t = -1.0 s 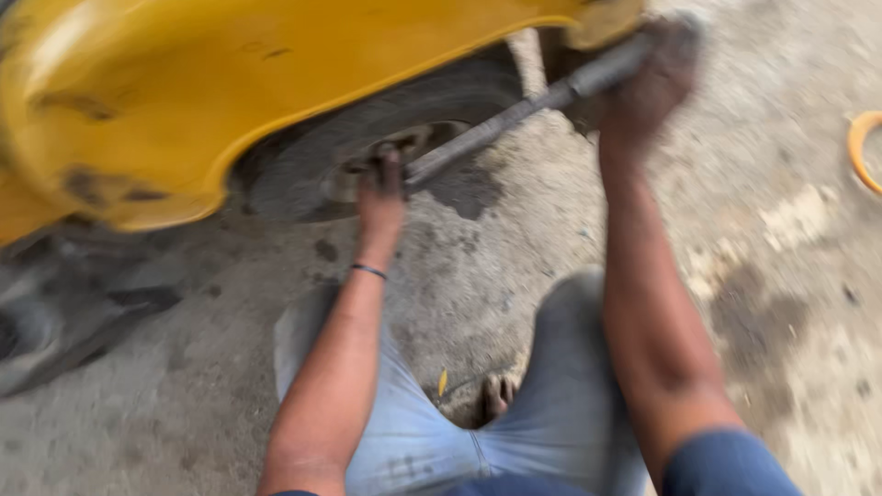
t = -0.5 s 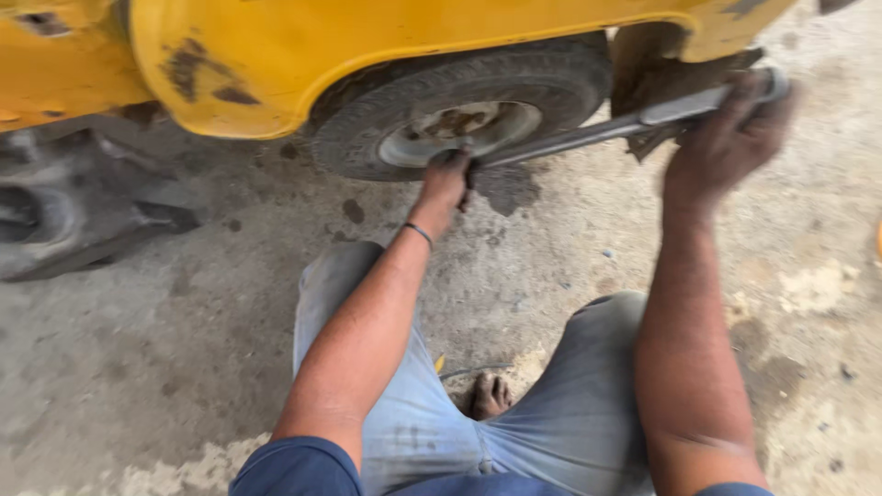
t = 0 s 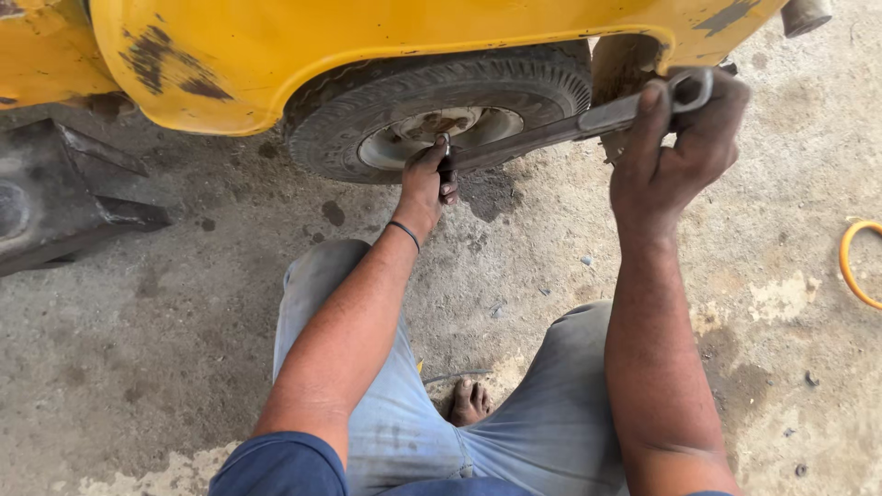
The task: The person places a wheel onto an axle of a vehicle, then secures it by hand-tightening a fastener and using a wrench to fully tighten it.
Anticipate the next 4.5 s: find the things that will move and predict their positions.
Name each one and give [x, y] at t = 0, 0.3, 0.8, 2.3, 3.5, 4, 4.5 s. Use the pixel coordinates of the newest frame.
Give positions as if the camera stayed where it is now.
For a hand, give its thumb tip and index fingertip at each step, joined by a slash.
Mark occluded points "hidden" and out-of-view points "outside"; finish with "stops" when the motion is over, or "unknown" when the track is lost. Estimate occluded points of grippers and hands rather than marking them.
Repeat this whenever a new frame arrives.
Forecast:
long metal wheel wrench: [573, 128] [587, 138] [576, 146] [599, 140] [520, 125] [634, 100] [698, 132]
left hand: [440, 135]/[443, 162] [454, 137]/[456, 160] [467, 152]/[448, 174] [454, 162]/[452, 176] [448, 138]/[447, 150] [638, 144]/[651, 105] [668, 183]/[686, 161]
right hand: [670, 90]/[671, 103] [719, 98]/[709, 118] [700, 99]/[688, 120] [671, 118]/[691, 100] [588, 75]/[642, 9] [582, 121]/[617, 81] outside

